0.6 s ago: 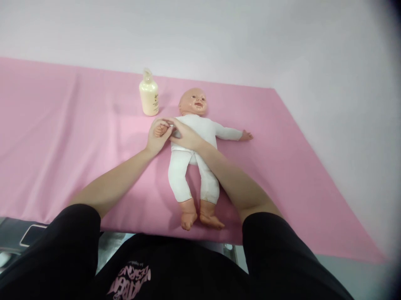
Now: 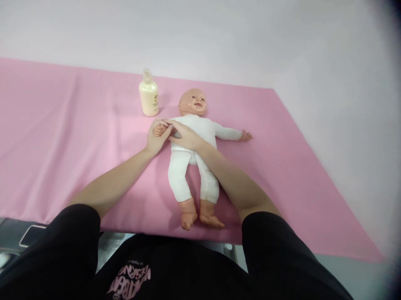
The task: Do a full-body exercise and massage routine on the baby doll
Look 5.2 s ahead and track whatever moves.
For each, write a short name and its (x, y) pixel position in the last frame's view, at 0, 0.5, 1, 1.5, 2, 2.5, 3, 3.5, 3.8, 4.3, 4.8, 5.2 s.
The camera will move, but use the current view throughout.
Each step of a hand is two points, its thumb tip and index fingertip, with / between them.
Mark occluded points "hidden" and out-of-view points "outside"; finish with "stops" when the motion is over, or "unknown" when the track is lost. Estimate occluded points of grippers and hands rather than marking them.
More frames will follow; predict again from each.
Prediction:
left hand: (172, 127)/(168, 128) (172, 127)/(167, 128) (149, 112)/(144, 118) (130, 108)/(133, 117) (136, 120)/(141, 118) (182, 160)/(186, 155) (193, 200)/(200, 180) unknown
right hand: (169, 137)/(160, 123) (168, 138)/(161, 123) (168, 138)/(161, 129) (169, 138)/(162, 134) (179, 166)/(169, 161) (195, 176)/(185, 164) (200, 227)/(184, 195) (198, 241)/(192, 230) (195, 242)/(187, 226) (198, 234)/(192, 223) (196, 224)/(191, 209) (198, 223)/(194, 204)

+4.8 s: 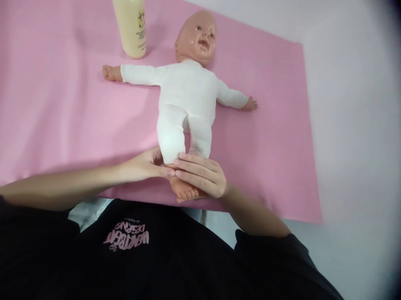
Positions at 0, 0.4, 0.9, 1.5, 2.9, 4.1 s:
left hand: (181, 174)/(183, 161) (179, 188)/(188, 176) (178, 178)/(178, 175) (177, 191)/(161, 208) (175, 191)/(188, 176) (176, 189)/(189, 173)
right hand: (176, 194)/(171, 181) (178, 194)/(176, 175) (181, 196)/(187, 194) (177, 197)/(185, 186) (176, 205)/(167, 190) (175, 205)/(173, 195)

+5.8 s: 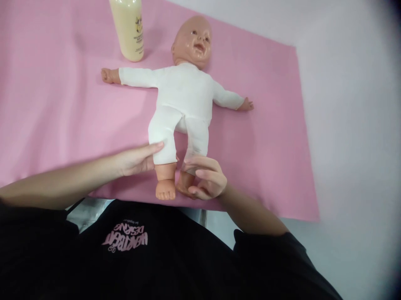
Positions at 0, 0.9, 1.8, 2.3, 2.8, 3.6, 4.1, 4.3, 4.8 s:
left hand: (165, 143)/(176, 159) (169, 159)/(174, 143) (172, 189)/(182, 185) (173, 187)/(176, 187) (172, 180)/(169, 182) (173, 178)/(170, 179) (173, 180)/(169, 181) (174, 184)/(172, 184) (174, 185)/(179, 185)
right hand: (188, 191)/(180, 175) (184, 168)/(186, 172) (200, 174)/(195, 165) (176, 179)/(174, 170) (178, 172)/(181, 175) (181, 182)/(182, 178) (186, 186)/(183, 188) (190, 192)/(185, 190) (175, 194)/(176, 175)

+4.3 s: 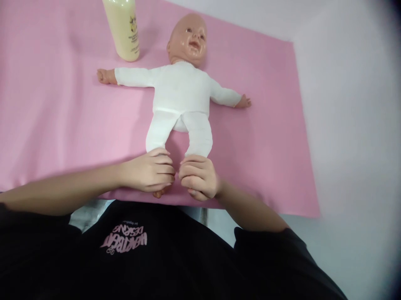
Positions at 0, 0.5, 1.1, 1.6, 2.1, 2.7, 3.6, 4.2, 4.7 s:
left hand: (172, 184)/(170, 183) (173, 185)/(178, 184) (166, 175)/(172, 177) (168, 178)/(170, 180) (169, 179)/(172, 182) (169, 179)/(170, 182) (171, 188)/(172, 185) stops
right hand: (188, 191)/(183, 189) (173, 193)/(174, 174) (178, 166)/(179, 171) (173, 184)/(182, 172) (169, 184)/(176, 177) (171, 185)/(182, 181) (180, 181)/(182, 185) (190, 190)/(185, 190) (178, 202)/(178, 183)

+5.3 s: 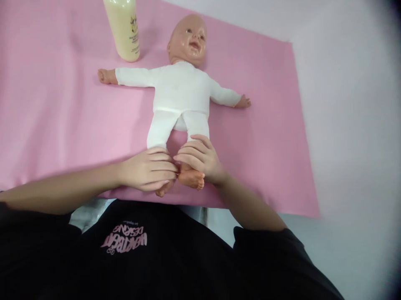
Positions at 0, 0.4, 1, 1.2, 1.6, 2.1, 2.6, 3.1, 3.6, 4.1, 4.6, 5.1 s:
left hand: (169, 182)/(175, 180) (169, 190)/(177, 191) (171, 186)/(182, 191) (171, 183)/(183, 190) (171, 183)/(184, 191) (170, 181)/(184, 190) (171, 181)/(185, 189) (170, 179)/(182, 187) (170, 181)/(181, 187) (169, 184)/(175, 187) (170, 190)/(179, 191) (171, 188)/(181, 189)
right hand: (182, 161)/(174, 162) (183, 160)/(181, 167) (176, 179)/(176, 172) (172, 187)/(177, 175) (172, 188)/(180, 177) (178, 197)/(183, 179) (185, 199)/(184, 178) (191, 186)/(184, 177) (188, 183)/(182, 177) (174, 187)/(180, 176) (179, 192)/(180, 177) (196, 182)/(178, 177)

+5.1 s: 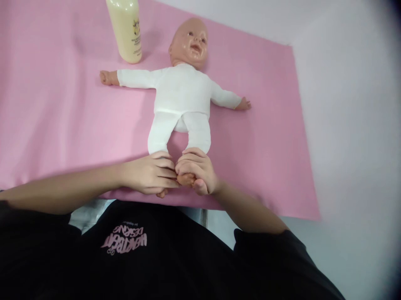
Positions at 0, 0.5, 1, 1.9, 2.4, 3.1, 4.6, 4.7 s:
left hand: (171, 189)/(181, 190) (173, 190)/(181, 188) (166, 178)/(176, 180) (169, 180)/(172, 182) (167, 179)/(172, 182) (168, 178)/(171, 182) stops
right hand: (196, 184)/(178, 178) (203, 190)/(176, 175) (168, 188)/(162, 163) (174, 183)/(179, 182) (173, 195)/(180, 186) (177, 188)/(181, 189) (173, 187)/(171, 189) (173, 188)/(170, 189)

